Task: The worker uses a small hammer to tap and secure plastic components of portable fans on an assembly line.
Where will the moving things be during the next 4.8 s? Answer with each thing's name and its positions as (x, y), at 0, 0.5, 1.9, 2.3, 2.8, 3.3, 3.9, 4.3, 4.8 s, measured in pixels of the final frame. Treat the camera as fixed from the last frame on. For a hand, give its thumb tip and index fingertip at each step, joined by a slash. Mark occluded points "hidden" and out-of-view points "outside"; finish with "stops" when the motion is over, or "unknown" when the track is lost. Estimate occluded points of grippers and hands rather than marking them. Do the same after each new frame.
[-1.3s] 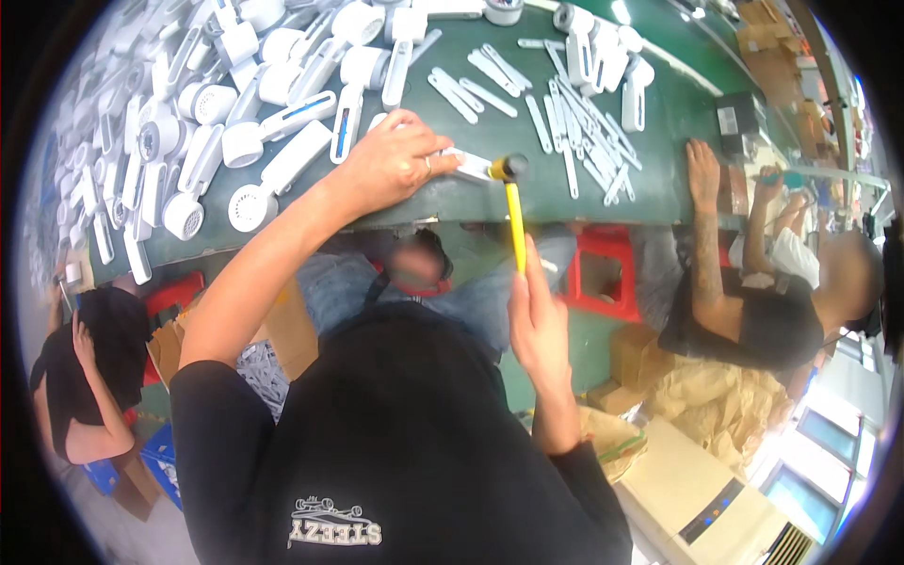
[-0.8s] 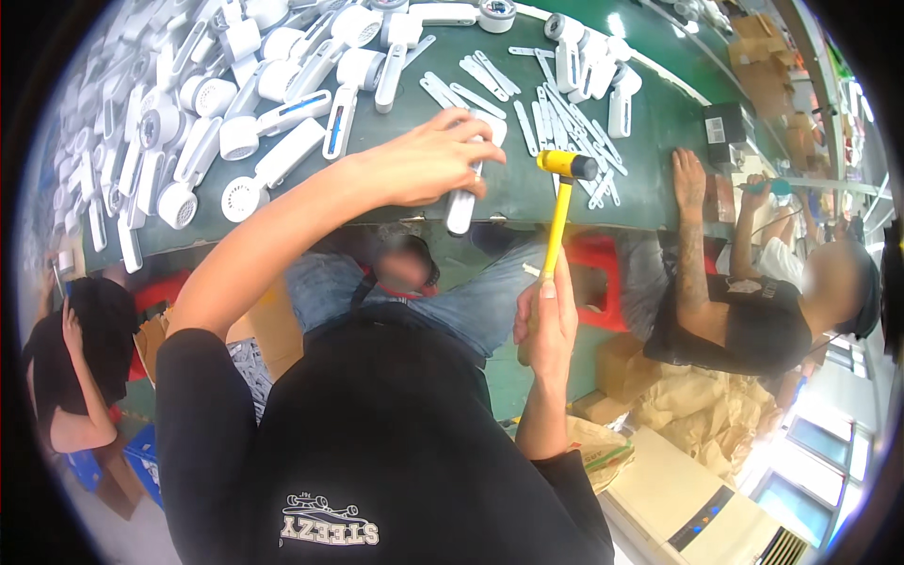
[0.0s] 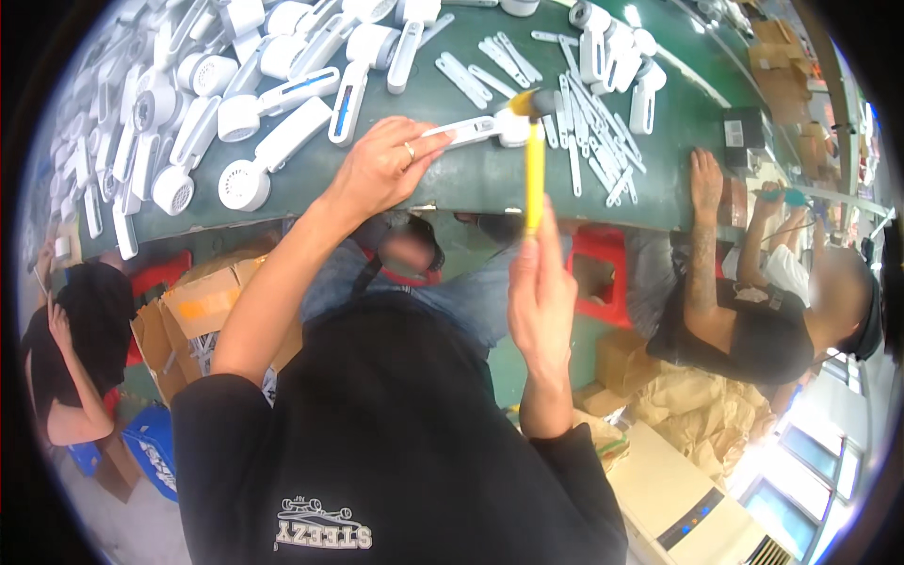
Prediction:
yellow-handled mallet: (535, 167) (558, 172) (511, 178) (465, 187) (576, 179) (535, 184) (517, 181) (541, 176) (598, 181)
white handheld fan: (483, 130) (488, 130) (479, 137) (487, 139) (489, 154) (488, 143) (490, 144) (485, 143) (490, 161)
left hand: (433, 155)/(452, 137) (431, 158)/(453, 138) (432, 159)/(415, 81) (439, 164)/(408, 77) (423, 168)/(448, 131) (422, 160)/(449, 140) (432, 158)/(450, 142) (431, 157)/(450, 143) (426, 178)/(449, 170)
right hand: (518, 243)/(536, 200) (524, 258)/(557, 212) (490, 255)/(511, 206) (469, 261)/(485, 206) (553, 239)/(566, 205) (527, 260)/(544, 218) (515, 255)/(533, 210) (528, 257)/(554, 211) (568, 240)/(583, 208)

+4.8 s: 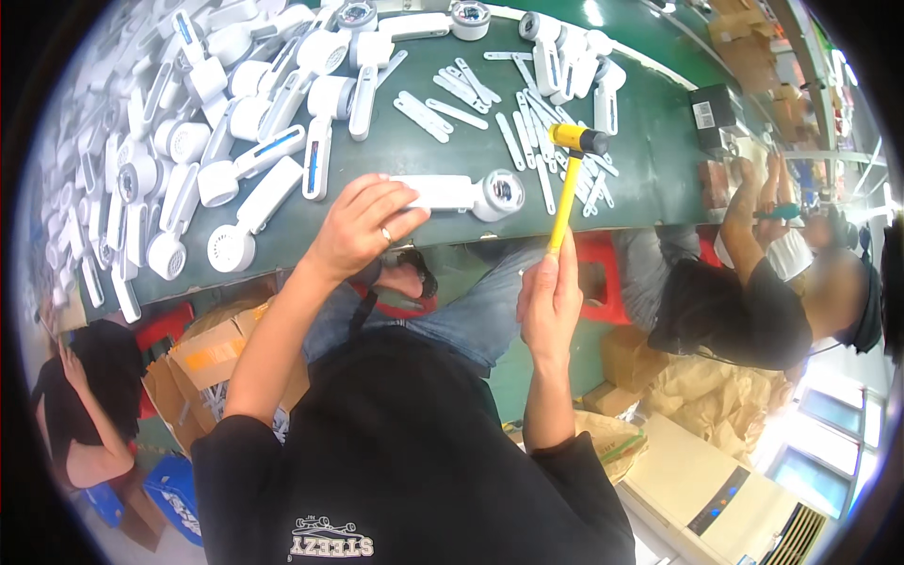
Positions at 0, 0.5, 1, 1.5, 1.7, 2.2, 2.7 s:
yellow-handled mallet: (566, 195) (550, 213) (632, 125) (677, 134) (557, 140) (492, 156) (500, 180)
white handheld fan: (458, 194) (455, 201) (457, 163) (466, 173) (325, 190) hidden hidden
white handheld fan with blue slot: (607, 96) (607, 96) (607, 96) (626, 108) (480, 138) (419, 175) (432, 193)
left hand: (400, 219)/(420, 209) (397, 234)/(416, 222) (399, 196)/(415, 170) (396, 206)/(415, 185) (282, 257)/(278, 235) unknown
right hand: (544, 258)/(556, 223) (534, 267)/(545, 234) (596, 154)/(620, 153) (625, 157)/(626, 159) (523, 188)/(528, 175) (467, 206)/(470, 189) (471, 226)/(478, 215)

